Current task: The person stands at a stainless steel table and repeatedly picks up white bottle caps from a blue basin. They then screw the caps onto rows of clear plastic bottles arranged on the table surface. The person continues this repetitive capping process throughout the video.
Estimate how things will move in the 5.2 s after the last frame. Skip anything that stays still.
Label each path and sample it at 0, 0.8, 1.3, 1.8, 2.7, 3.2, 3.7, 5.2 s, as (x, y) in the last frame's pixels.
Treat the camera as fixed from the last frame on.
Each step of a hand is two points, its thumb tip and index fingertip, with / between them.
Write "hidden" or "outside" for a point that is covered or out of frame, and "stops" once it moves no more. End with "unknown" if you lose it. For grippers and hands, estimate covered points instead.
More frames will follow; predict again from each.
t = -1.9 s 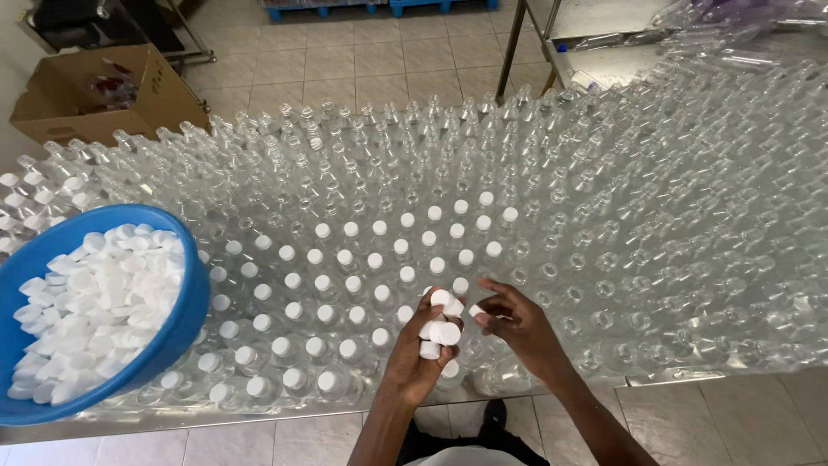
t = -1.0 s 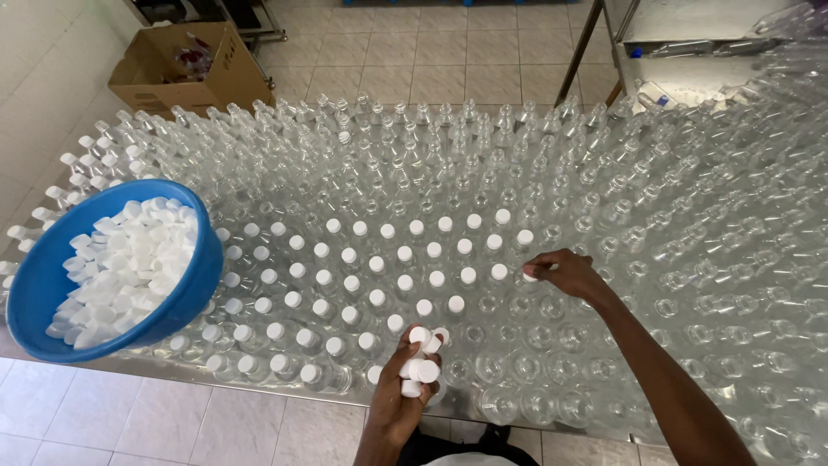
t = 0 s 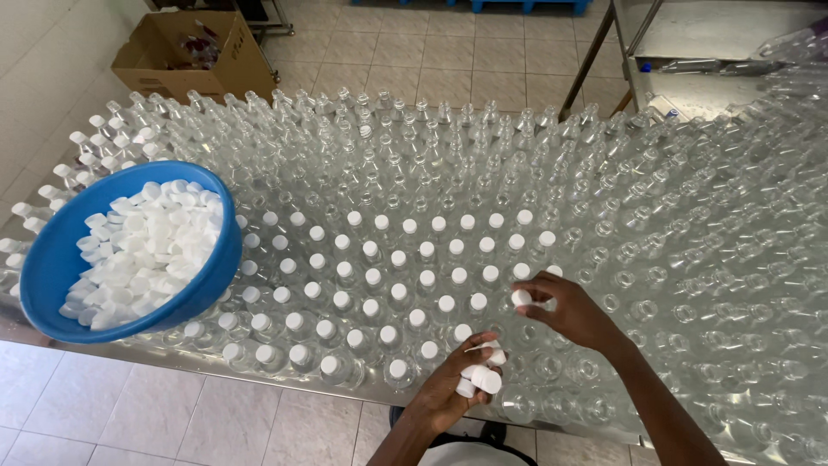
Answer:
handful of white caps: (481, 371) (456, 361) (467, 357) (470, 365) (440, 371) (453, 367) (457, 376) (446, 373)
white bottle cap: hidden hidden hidden (494, 351) (499, 328) stops
left hand: (491, 350)/(495, 335) (461, 342)/(461, 329) (477, 340)/(476, 320) (479, 342)/(472, 330) (445, 350)/(438, 336) (457, 345)/(450, 331) (463, 350)/(461, 338) (453, 350)/(453, 336)
right hand: (518, 310)/(509, 289) (510, 302)/(503, 295) (509, 296)/(509, 280) (501, 356)/(486, 340) (494, 330)/(489, 323) (493, 344)/(494, 318) (476, 390)/(461, 365) (483, 365)/(480, 346)

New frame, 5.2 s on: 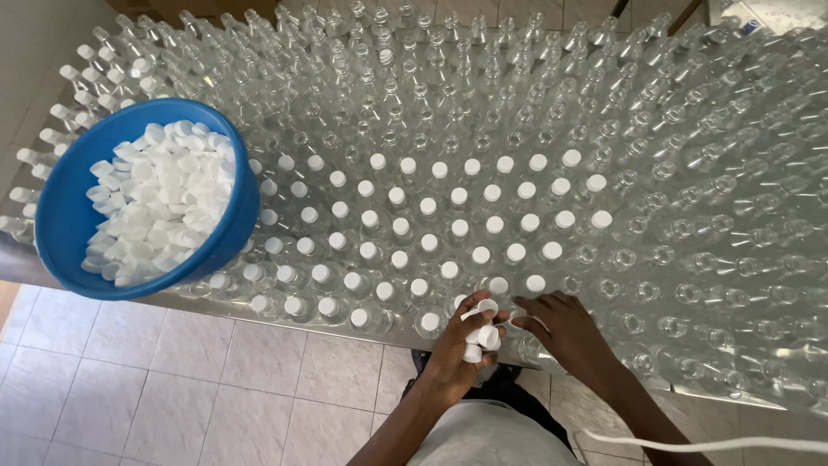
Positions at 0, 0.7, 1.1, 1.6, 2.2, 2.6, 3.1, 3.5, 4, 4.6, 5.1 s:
handful of white caps: (481, 333) (537, 348) (525, 380) (525, 381) (526, 371) (508, 401) (533, 401) (513, 394) (515, 389) (533, 403) (546, 428)
white bottle cap: hidden hidden hidden hidden hidden hidden (547, 375) (555, 307) (553, 310) (551, 308) (554, 316)
left hand: (491, 311)/(489, 294) (546, 326)/(536, 312) (534, 364)/(523, 347) (544, 370)/(539, 354) (536, 360)/(535, 346) (525, 388)/(530, 373) (553, 388)/(559, 349) (525, 366)/(529, 350) (526, 360)/(527, 357) (552, 369)/(543, 387) (583, 411)/(600, 408)
right hand: (518, 322)/(514, 302) (567, 370)/(551, 341) (572, 373)/(565, 351) (565, 355)/(563, 348) (559, 351)/(552, 341) (569, 366)/(561, 341) (553, 373)/(532, 354) (551, 317)/(549, 297) (551, 313)/(541, 302) (549, 309)/(552, 293) (578, 373)/(560, 356)

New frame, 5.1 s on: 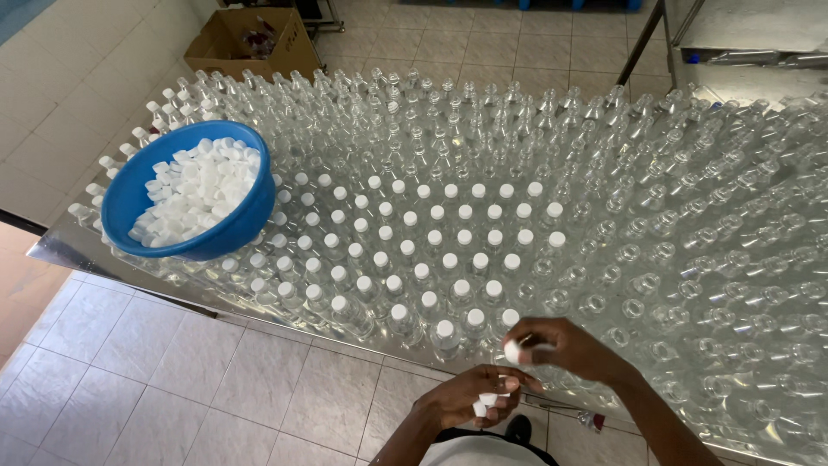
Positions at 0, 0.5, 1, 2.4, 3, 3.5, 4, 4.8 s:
handful of white caps: (485, 404) (466, 383) (465, 371) (475, 355) (487, 356) (484, 357) (451, 366) (490, 362)
white bottle cap: (514, 351) (527, 285) stops
white bottle cap: hidden hidden hidden hidden (508, 315) (545, 270) (545, 261) (544, 264)
left hand: (517, 386)/(537, 391) (479, 344)/(491, 364) (476, 334)/(488, 351) (495, 320)/(502, 337) (496, 319)/(512, 303) (482, 308)/(510, 313) (450, 329)/(454, 344) (491, 318)/(511, 309)
right hand: (520, 358)/(508, 347) (519, 289)/(523, 282) (527, 286)/(527, 287) (522, 288)/(520, 287) (511, 328)/(502, 308) (543, 278)/(541, 260) (542, 257)/(540, 259) (510, 333)/(493, 307)

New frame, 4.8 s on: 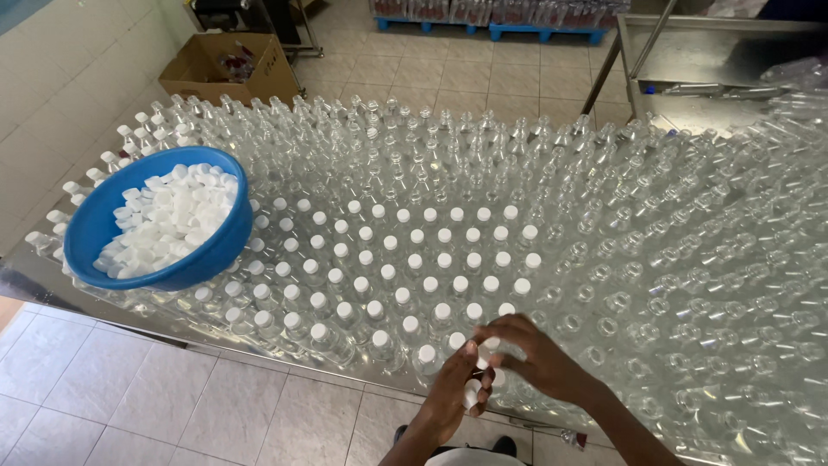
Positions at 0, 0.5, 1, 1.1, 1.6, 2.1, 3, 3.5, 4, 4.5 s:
handful of white caps: (472, 388) (472, 392) (459, 384) (459, 380) (486, 370) (540, 376) (502, 354) (482, 342) hidden hidden
white bottle cap: (486, 355) (571, 269) (565, 266) stops
white bottle cap: hidden hidden hidden hidden hidden (534, 353) (580, 245) stops
white bottle cap: hidden hidden hidden hidden hidden hidden hidden hidden (546, 346) (561, 226)
left hand: (472, 343)/(492, 334) (477, 352)/(489, 353) (466, 365)/(467, 357) (466, 365)/(468, 352) (485, 348)/(497, 344) (510, 326)/(558, 364) (485, 363)/(484, 345) (475, 326)/(492, 328) (539, 341)/(518, 298) (478, 340)/(473, 314)
right hand: (491, 358)/(474, 332) (557, 274)/(571, 263) (565, 255)/(565, 262) (563, 255)/(564, 264) (558, 259)/(559, 265) (535, 367)/(524, 338) (577, 242)/(577, 245) (577, 240)/(577, 232) (540, 369)/(525, 347) (549, 230)/(556, 223)

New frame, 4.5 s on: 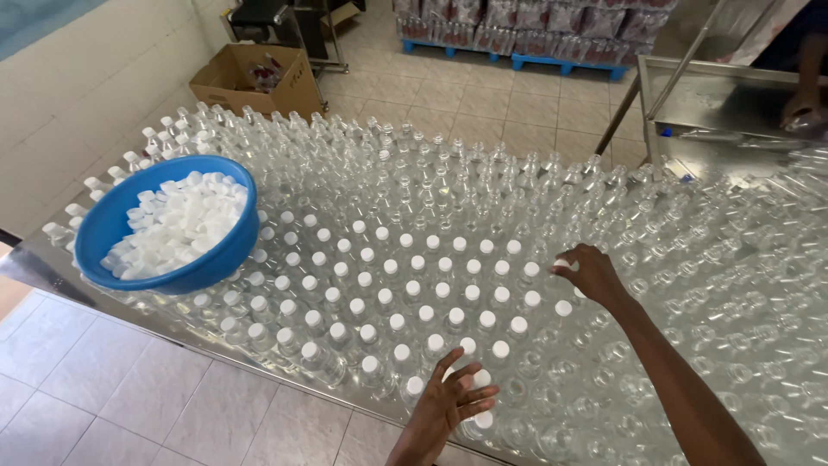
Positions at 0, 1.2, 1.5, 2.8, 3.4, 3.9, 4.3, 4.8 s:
blue basin of white caps: (166, 224) (166, 228) hidden (261, 229) (390, 289) stops
left hand: (464, 379)/(463, 349) (193, 259)/(164, 219) unknown
right hand: (550, 268)/(558, 261) (576, 284)/(583, 270) (604, 294)/(614, 277) (623, 371)/(623, 348) (710, 434)/(701, 414) outside/(729, 464) outside/(728, 449) (641, 441)/(635, 418)

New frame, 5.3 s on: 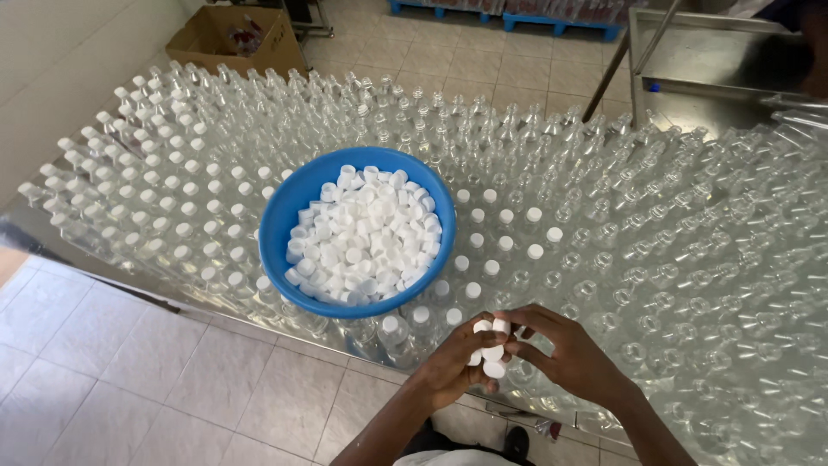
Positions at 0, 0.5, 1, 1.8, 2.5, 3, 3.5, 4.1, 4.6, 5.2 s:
handful of white caps: (489, 349) (440, 378) (418, 383) (466, 369) (425, 376) (460, 381) (490, 398) (459, 380) (424, 374) (475, 366)
white bottle cap: (501, 326) (491, 319) stops
white bottle cap: hidden hidden hidden (482, 375) (490, 357) (487, 358) (489, 357) (492, 356) (492, 356) hidden
white bottle cap: hidden hidden hidden hidden hidden hidden (491, 359) (507, 296) stops
left hand: (505, 333)/(506, 324) (431, 354)/(434, 355) (407, 361)/(412, 363) (466, 342)/(471, 344) (420, 355)/(420, 356) (437, 345)/(466, 347) (495, 362)/(505, 386) (454, 359)/(465, 364) (425, 360)/(424, 347) (468, 337)/(484, 332)
right hand: (509, 344)/(495, 314) (492, 329)/(487, 313) (482, 324)/(479, 322) (473, 368)/(471, 358) (487, 361)/(482, 358) (484, 354)/(481, 356) (504, 362)/(490, 342) (507, 310)/(497, 289) (498, 299)/(491, 298) (501, 309)/(485, 301)

